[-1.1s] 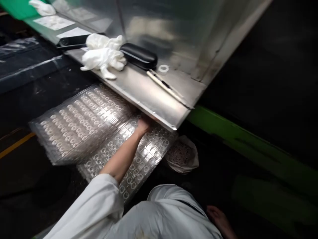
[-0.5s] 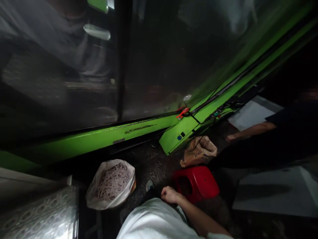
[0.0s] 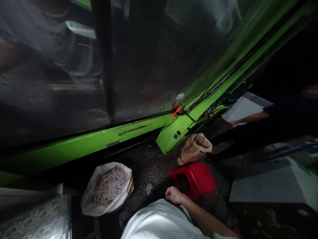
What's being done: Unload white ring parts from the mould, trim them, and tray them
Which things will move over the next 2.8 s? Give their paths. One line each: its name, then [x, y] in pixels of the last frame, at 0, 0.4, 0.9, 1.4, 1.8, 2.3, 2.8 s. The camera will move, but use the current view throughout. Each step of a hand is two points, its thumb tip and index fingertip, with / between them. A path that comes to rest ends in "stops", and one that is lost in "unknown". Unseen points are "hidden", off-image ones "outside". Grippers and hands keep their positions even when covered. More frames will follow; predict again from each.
red air blow gun: [177, 112] [177, 112] [181, 110] [189, 107] [196, 105] [192, 164] [184, 161]
white plastic ring: hidden hidden [175, 148] [174, 142] [176, 140] hidden hidden
white plastic ring: hidden hidden [179, 153] [177, 148] [178, 146] hidden hidden
right hand: [164, 198]/[166, 198] [169, 162]/[168, 162] [180, 110]/[180, 112] unknown

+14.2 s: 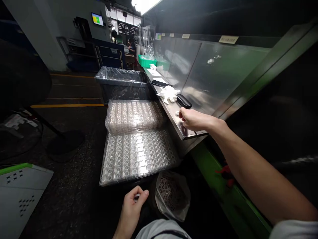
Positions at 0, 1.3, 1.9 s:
white plastic ring: hidden [182, 121] [175, 119]
left hand: [147, 189]/[139, 202] [153, 194]/[145, 205] [176, 191]/[164, 199]
right hand: [185, 123]/[181, 118] [185, 123]/[183, 117] [234, 181]/[230, 178]

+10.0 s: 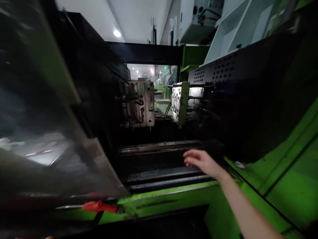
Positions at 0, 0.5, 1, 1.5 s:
right hand: [185, 159]/[183, 158] [179, 164]/[176, 162] [174, 148]/[173, 150] [173, 155]/[172, 151]

